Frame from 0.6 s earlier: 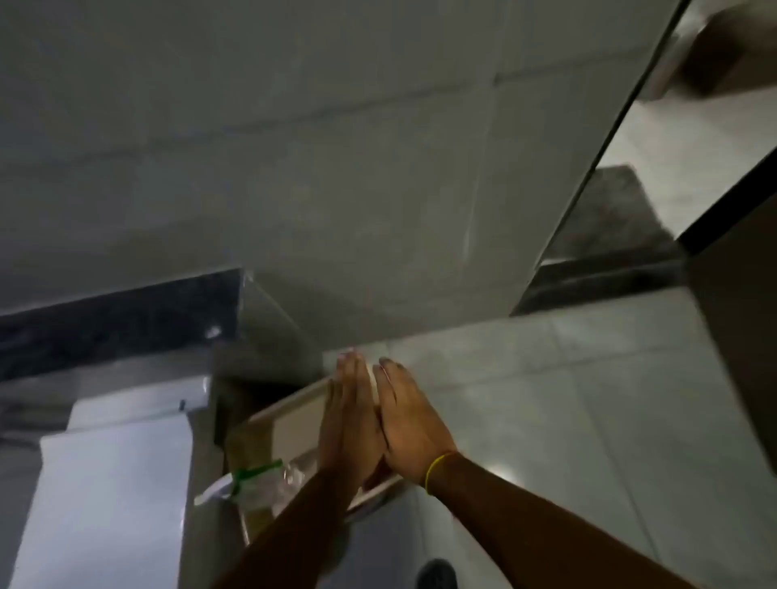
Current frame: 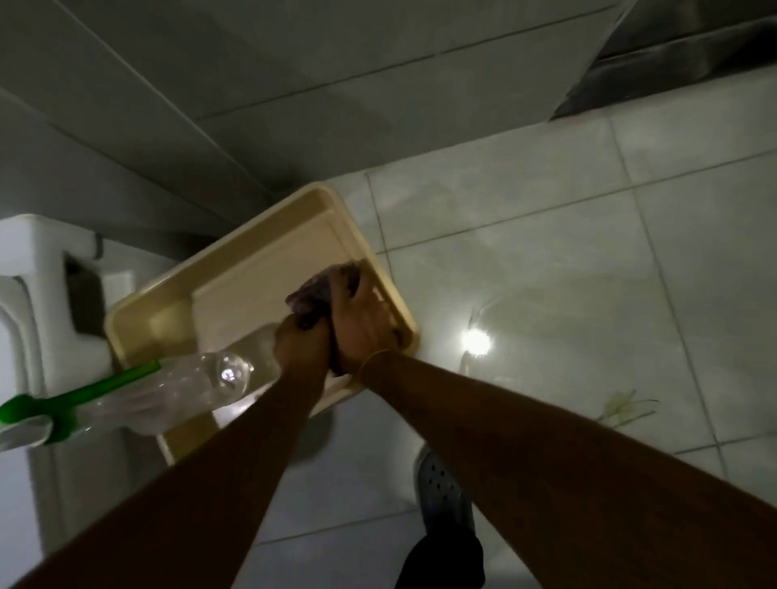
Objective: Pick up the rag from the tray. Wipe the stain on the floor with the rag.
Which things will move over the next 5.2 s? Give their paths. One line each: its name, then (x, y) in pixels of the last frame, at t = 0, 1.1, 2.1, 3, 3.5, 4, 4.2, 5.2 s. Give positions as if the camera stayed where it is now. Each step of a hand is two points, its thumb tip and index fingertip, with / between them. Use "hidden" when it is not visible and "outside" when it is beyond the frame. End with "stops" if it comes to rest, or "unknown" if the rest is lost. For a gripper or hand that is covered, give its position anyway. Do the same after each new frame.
red checkered rag: (323, 295) (594, 435) (619, 420) (661, 457) (591, 452) (637, 400) (604, 459) (684, 427)
left hand: (332, 314)/(329, 321) (579, 467)/(567, 435) (559, 479)/(534, 432) (564, 483)/(538, 434) (562, 480)/(535, 433) (562, 480)/(533, 434) (556, 477)/(534, 432) (552, 477)/(535, 433)
right hand: (334, 295)/(340, 270) (591, 456)/(604, 428) (589, 442)/(604, 411) (627, 472)/(648, 445) (570, 476)/(580, 444) (608, 406)/(626, 380) (579, 480)/(586, 447) (652, 433)/(674, 416)

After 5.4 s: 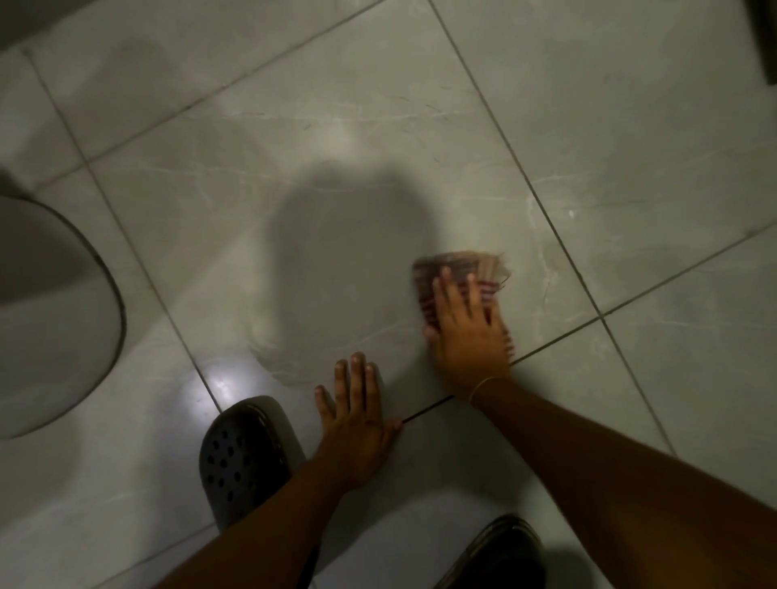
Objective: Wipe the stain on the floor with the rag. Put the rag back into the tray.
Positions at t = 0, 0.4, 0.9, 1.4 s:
red checkered rag: (463, 294) (450, 325) (408, 340) outside
left hand: (400, 418)/(364, 365) (436, 353)/(417, 320) (388, 309)/(400, 285) outside
right hand: (430, 326)/(445, 283) (454, 358)/(488, 327) (434, 310)/(422, 275) unknown

